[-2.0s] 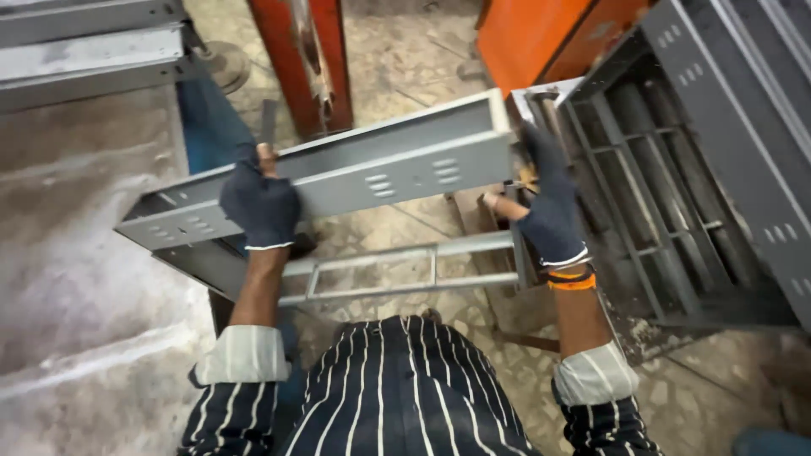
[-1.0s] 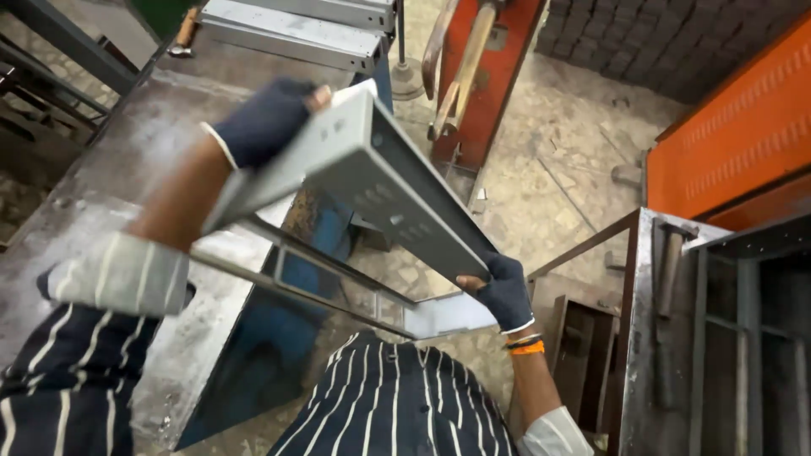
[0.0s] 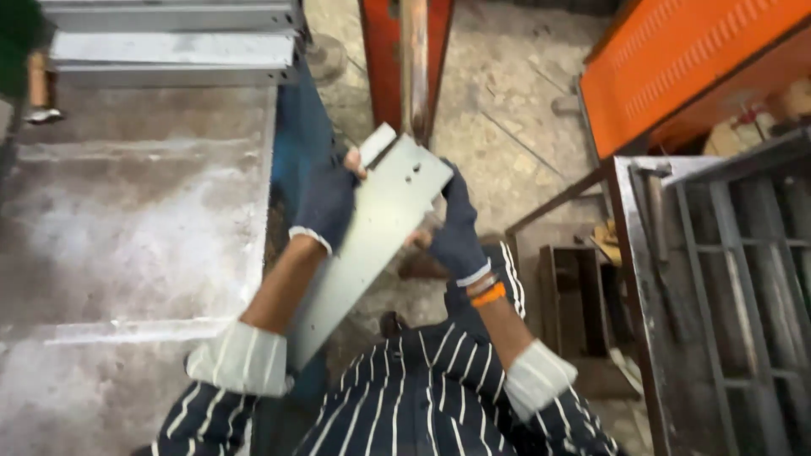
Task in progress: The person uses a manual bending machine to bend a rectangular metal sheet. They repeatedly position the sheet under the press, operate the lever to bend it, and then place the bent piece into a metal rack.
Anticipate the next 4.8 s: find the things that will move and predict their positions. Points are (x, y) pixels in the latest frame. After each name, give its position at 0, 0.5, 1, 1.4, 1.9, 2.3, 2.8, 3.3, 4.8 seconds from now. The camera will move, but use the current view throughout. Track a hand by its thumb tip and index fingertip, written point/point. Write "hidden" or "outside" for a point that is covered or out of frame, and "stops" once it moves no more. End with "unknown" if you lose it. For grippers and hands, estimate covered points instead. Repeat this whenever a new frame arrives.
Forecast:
gray louvered sheet-metal frame: (361, 247) (359, 214) (357, 220) (373, 213) (373, 215) (374, 206) (376, 210) (367, 223) (346, 208)
small flat metal strip: (375, 144) (364, 113) (390, 195) (486, 162) (452, 142) hidden hidden hidden hidden
left hand: (355, 152)/(360, 176) (347, 120)/(355, 147) (367, 193)/(358, 189) (384, 165)/(367, 124) (383, 161)/(378, 134) (387, 152)/(380, 131) (395, 147)/(387, 133) (388, 155)/(382, 148) (389, 139)/(377, 131)
right hand: (400, 233)/(442, 162) (396, 202)/(434, 134) (400, 204)/(411, 184) (488, 168)/(485, 163) (451, 142)/(449, 130) (445, 149)/(441, 117) (419, 159)/(458, 125) (414, 175)/(453, 140) (408, 202)/(445, 158)

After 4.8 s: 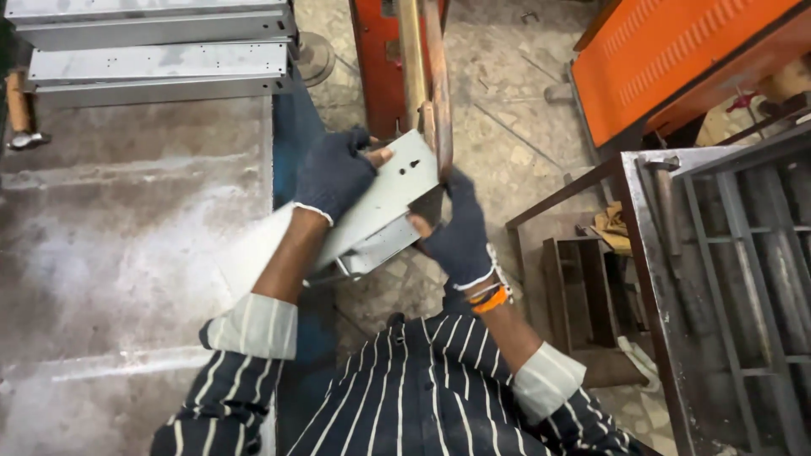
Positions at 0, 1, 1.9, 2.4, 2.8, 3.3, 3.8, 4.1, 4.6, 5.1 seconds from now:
gray louvered sheet-metal frame: (348, 225) (342, 227) (390, 288) (426, 280) (448, 276) (448, 264) (451, 261) (458, 265) (452, 274) (425, 292)
small flat metal strip: hidden hidden (511, 201) (499, 195) (496, 182) (499, 193) (496, 187) (503, 192) (490, 205) (471, 228)
hammer with dark handle: (665, 203) (665, 203) (665, 203) (665, 203) (658, 176) (647, 259) (652, 237) (660, 217) (630, 232) (654, 191)
left hand: (388, 153)/(374, 145) (386, 149)/(359, 162) (465, 212)/(448, 198) (501, 207)/(490, 218) (518, 190)/(502, 210) (522, 191)/(505, 200) (519, 184)/(504, 193) (523, 188)/(507, 199) (508, 203)/(485, 219) (493, 223)/(475, 236)
right hand: (410, 215)/(445, 169) (428, 207)/(439, 165) (524, 214)/(524, 199) (634, 220)/(648, 214) (644, 208)/(660, 199) (637, 253)/(615, 260) (618, 238)/(617, 239) (630, 227)/(649, 229) (610, 243)/(627, 243) (637, 229)/(660, 213)

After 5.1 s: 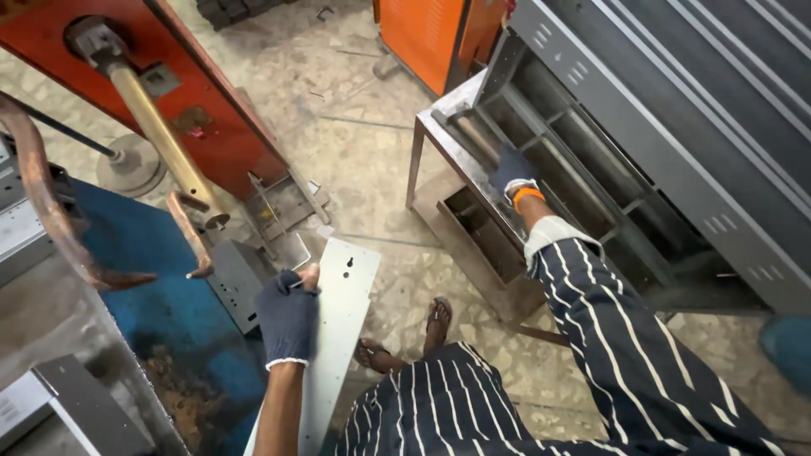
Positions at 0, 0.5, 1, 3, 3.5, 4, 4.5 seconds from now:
gray louvered sheet-metal frame: (327, 342) (357, 323) (384, 289) (597, 39) (619, 21) stops
small flat metal strip: (298, 284) (368, 267) (340, 238) outside (418, 181) (341, 276) hidden
hammer with dark handle: (475, 137) (496, 137) stops
long flat metal file: (466, 143) (466, 143) (466, 143) (466, 143) (508, 142) (503, 170) (272, 249)
left hand: (314, 267)/(310, 285) (384, 261)/(368, 278) (383, 232)/(373, 252) outside (434, 167)/(435, 177) (355, 258)/(360, 263) (120, 248)/(143, 246)
right hand: (488, 173)/(500, 148) (431, 289)/(414, 257) (467, 326)/(488, 313) unknown

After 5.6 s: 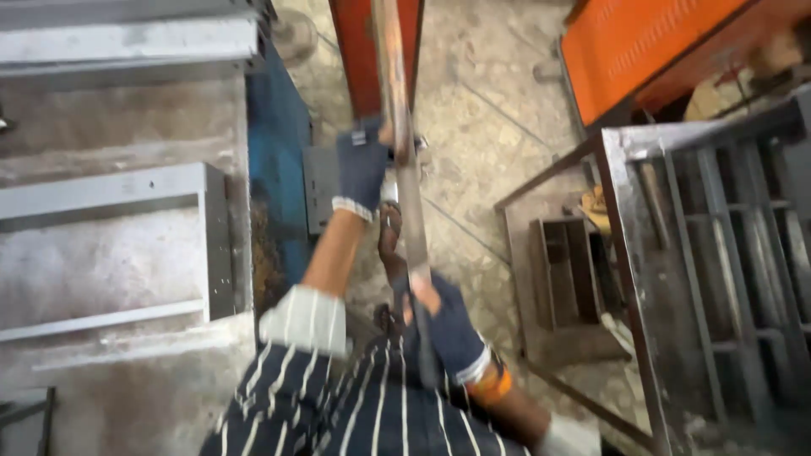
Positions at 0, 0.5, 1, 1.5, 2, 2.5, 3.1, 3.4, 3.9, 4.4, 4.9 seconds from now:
small flat metal strip: (359, 137) (367, 111) (364, 132) (361, 132) hidden hidden hidden hidden hidden (547, 215) (524, 223)
long flat metal file: (412, 228) (416, 206) (418, 227) (420, 227) (428, 151) (389, 156) (396, 187) (445, 157) (445, 216) (591, 243) (640, 190)
left hand: (393, 114)/(402, 125) (397, 94)/(397, 106) (397, 111)/(393, 121) (392, 105)/(387, 120) (372, 65)/(382, 86) (311, 128)/(312, 125) (301, 178)/(300, 176) (350, 156)/(349, 158) (376, 192)/(376, 203) (568, 217)/(569, 219) (546, 223)/(543, 229)
right hand: (420, 274)/(408, 287) (420, 244)/(406, 263) (421, 263)/(407, 279) (424, 258)/(412, 277) (472, 237)/(466, 189) (495, 187)/(462, 165) (485, 202)/(459, 183) (543, 164)/(521, 155) (519, 235)/(497, 205) (600, 309)/(618, 290) (641, 232)/(647, 227)

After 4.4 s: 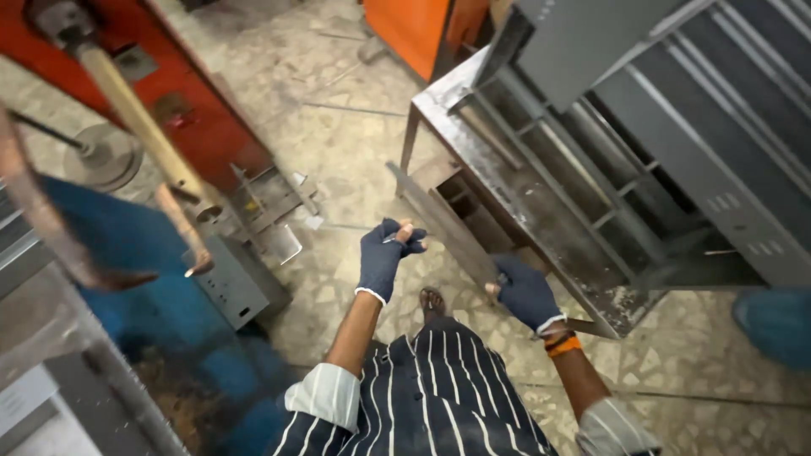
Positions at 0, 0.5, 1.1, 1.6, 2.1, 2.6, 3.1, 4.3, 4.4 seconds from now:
small flat metal strip: (389, 237) (375, 254) (361, 281) (237, 353) hidden hidden hidden (282, 379) (280, 368)
long flat metal file: (450, 231) (471, 153) (462, 161) (458, 167) stops
gray louvered sheet-metal frame: (57, 412) (57, 412) (57, 412) (57, 412) (57, 412) outside outside (272, 368) (258, 360)
left hand: (406, 229)/(411, 227) (394, 243)/(397, 248) (377, 263)/(381, 265) (247, 327)/(258, 338) (34, 434)/(27, 450) (127, 412)/(107, 429) (181, 394)/(174, 390) (285, 357)/(303, 352) (286, 346)/(302, 343)
right hand: (488, 287)/(495, 259) (492, 189)/(496, 182) (484, 196)/(494, 183) (282, 310)/(271, 301) (210, 375)/(200, 370) (205, 374)/(197, 369) (251, 353)/(249, 346) (256, 294)/(238, 293) (244, 284)/(233, 284)

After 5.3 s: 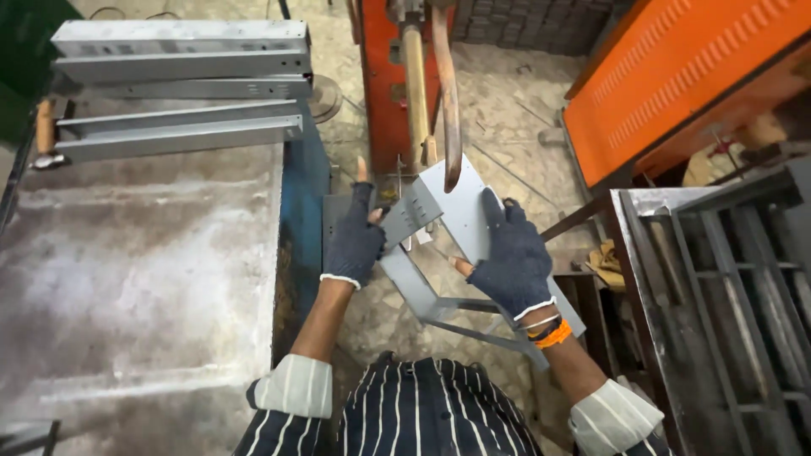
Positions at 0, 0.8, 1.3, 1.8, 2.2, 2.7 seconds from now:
left hand: (381, 214)/(367, 169) (424, 188)/(426, 170) (437, 191)/(423, 173) (432, 190)/(417, 166) (427, 180)/(408, 151) (413, 183)/(404, 157)
right hand: (456, 265)/(491, 190) (458, 261)/(487, 186) (459, 256)/(484, 187) (460, 260)/(482, 183) stops

